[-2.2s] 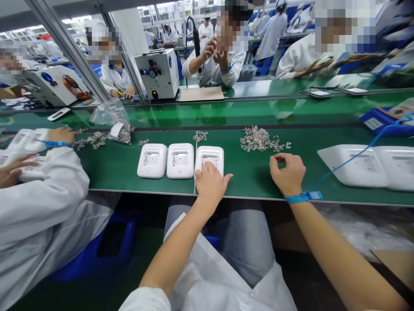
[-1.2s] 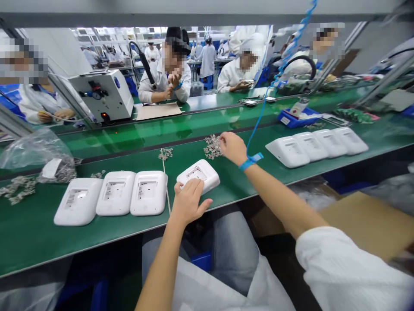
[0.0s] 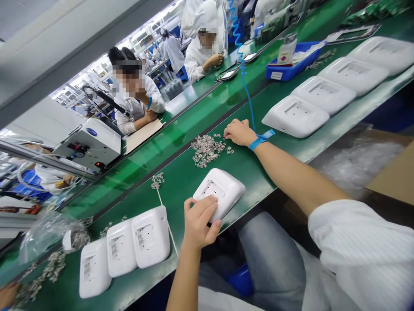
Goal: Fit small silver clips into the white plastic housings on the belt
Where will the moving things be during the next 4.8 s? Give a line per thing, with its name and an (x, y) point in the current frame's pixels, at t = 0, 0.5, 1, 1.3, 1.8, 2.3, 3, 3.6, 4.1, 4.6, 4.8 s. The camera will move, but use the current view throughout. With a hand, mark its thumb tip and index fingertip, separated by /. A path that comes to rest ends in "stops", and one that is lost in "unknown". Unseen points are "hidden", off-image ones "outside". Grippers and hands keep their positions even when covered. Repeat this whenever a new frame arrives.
white plastic housing: (218, 195) (214, 209) (212, 212) (214, 208) (217, 203) (217, 201) (218, 197) (181, 209) stops
white plastic housing: (295, 117) (295, 117) (295, 117) (295, 117) (295, 117) (295, 117) (263, 139) (251, 171) (234, 188) stops
left hand: (218, 218)/(220, 207) (201, 206)/(195, 194) (195, 203)/(199, 198) (201, 204)/(200, 198) (211, 207)/(211, 203) (211, 206)/(213, 204) (222, 223)/(220, 210) (242, 220)/(230, 200) (245, 212)/(240, 198) (211, 145)/(211, 147) (215, 139)/(214, 142)
right hand: (227, 136)/(228, 139) (196, 195)/(200, 196) (196, 197)/(198, 201) (208, 188)/(209, 189) (210, 185)/(211, 189) (210, 188)/(211, 192) (251, 149)/(249, 146) (229, 169)/(239, 165) (226, 151)/(227, 151) (209, 141)/(210, 138) (214, 136)/(215, 131)

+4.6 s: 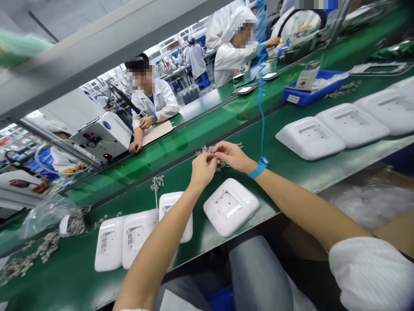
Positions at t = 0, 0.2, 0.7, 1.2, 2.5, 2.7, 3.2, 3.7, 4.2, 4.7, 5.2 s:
white plastic housing: (231, 207) (231, 207) (231, 207) (231, 207) (231, 207) (231, 207) (231, 207) (231, 207) (226, 216) (223, 217) (223, 218)
left hand: (215, 159)/(215, 161) (220, 153)/(219, 156) (215, 155)/(214, 157) (217, 157)/(218, 162) (203, 163)/(205, 163) (211, 182)/(215, 178) (217, 220)/(218, 213) (226, 255)/(236, 248) (232, 231)/(222, 223) (239, 242)/(221, 220) (239, 243)/(222, 222)
right hand: (213, 154)/(215, 151) (220, 151)/(221, 146) (221, 149)/(221, 147) (221, 152)/(219, 151) (224, 152)/(218, 154) (223, 155)/(221, 156) (215, 209)/(211, 208) (231, 259)/(224, 263) (216, 202)/(214, 206) (214, 203)/(215, 206) (218, 201)/(217, 205)

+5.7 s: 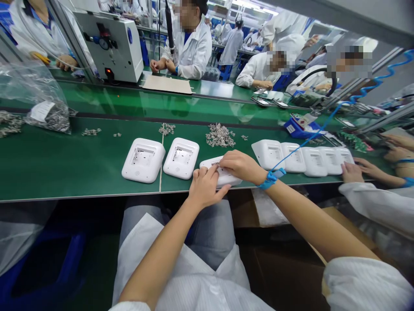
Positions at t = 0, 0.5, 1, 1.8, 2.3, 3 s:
white plastic housing: (143, 160) (143, 160) (145, 154) (63, 155) (37, 156) (37, 156)
white plastic housing: (181, 158) (183, 157) (182, 159) (107, 161) (87, 157) (87, 157)
white plastic housing: (220, 172) (218, 170) (218, 174) (144, 156) (128, 155) (128, 155)
left hand: (228, 186)/(219, 175) (180, 165)/(173, 161) (174, 155)/(158, 154) (79, 155)/(66, 153) (197, 131)/(200, 128) (207, 132)/(204, 139)
right hand: (225, 164)/(223, 169) (217, 168)/(220, 171) (220, 174)/(216, 178) (140, 164)/(139, 166) (205, 137)/(201, 134) (210, 137)/(205, 137)

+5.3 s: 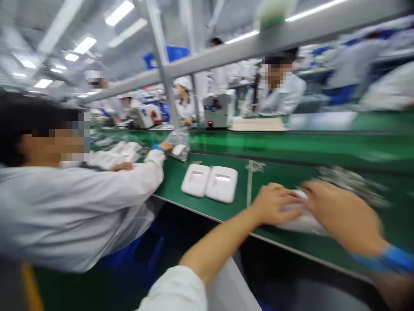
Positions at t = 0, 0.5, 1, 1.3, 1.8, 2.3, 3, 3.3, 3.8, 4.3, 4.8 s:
white plastic housing: (303, 213) (294, 204) (294, 204) (295, 205) (296, 204) (296, 204) (296, 204) (297, 203) (296, 204) (292, 201) (260, 194)
left hand: (305, 214)/(307, 210) (268, 186)/(273, 187) (270, 185)/(274, 187) (284, 190)/(285, 197) (274, 187)/(281, 197) (284, 190)/(288, 194) (283, 187)/(288, 196) (280, 186)/(286, 198) (279, 186)/(284, 198) (280, 193)/(274, 196) (264, 190)/(254, 198)

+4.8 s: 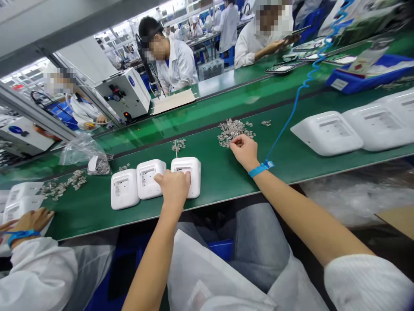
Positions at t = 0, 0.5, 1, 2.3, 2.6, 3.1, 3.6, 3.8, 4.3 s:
white plastic housing: (186, 176) (176, 175) stops
white plastic housing: (327, 134) (315, 129) (237, 163) (238, 165) (238, 164) (235, 166) stops
tangled bunch of silver clips: hidden hidden hidden (254, 133) (256, 130) (261, 124) (258, 100) (253, 103) (256, 109)
left hand: (186, 172)/(183, 182) (220, 170)/(217, 175) (234, 181)/(231, 173) (230, 176)/(230, 173) (231, 175)/(230, 172) (228, 172)/(228, 173) (224, 169)/(224, 173) stops
right hand: (232, 144)/(232, 144) (302, 128)/(326, 116) (246, 117)/(246, 120) (256, 135)/(254, 136) (260, 131)/(256, 133) (269, 125)/(266, 123) (268, 87)/(263, 88) (264, 84)/(260, 85) (265, 99)/(262, 102)

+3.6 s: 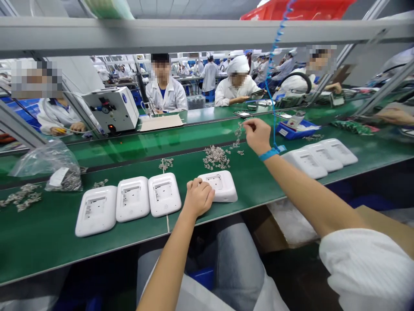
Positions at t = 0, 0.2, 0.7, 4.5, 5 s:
right hand: (245, 127)/(241, 127) (242, 124)/(239, 125) (242, 135)/(240, 136) (301, 200)/(309, 204) unknown

